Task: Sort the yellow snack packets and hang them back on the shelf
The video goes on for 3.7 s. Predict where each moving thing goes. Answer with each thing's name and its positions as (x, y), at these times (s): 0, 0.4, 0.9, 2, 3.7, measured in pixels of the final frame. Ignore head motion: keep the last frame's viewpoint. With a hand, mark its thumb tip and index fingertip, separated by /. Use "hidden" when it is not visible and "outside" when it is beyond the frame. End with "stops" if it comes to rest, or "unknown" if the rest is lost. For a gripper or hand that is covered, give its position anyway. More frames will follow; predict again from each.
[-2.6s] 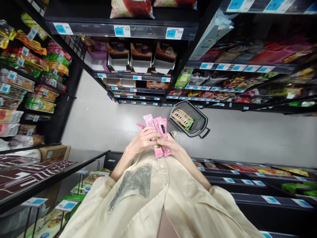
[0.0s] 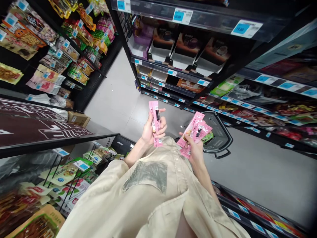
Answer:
pink stick packet: (156, 123) (171, 125) (165, 125) (168, 123) (148, 92)
pink stick packet: (190, 129) (188, 127) (183, 126) (171, 124) (150, 91)
bunch of pink snack packets: (196, 137) (193, 135) (203, 135) (194, 127) hidden
left hand: (154, 110)/(166, 111) (185, 135)/(179, 126) (180, 127)/(172, 121) (173, 119)/(176, 122) (155, 86)/(152, 91)
right hand: (184, 134)/(185, 136) (180, 135)/(179, 133) (190, 133)/(189, 132) (190, 124)/(186, 125) unknown

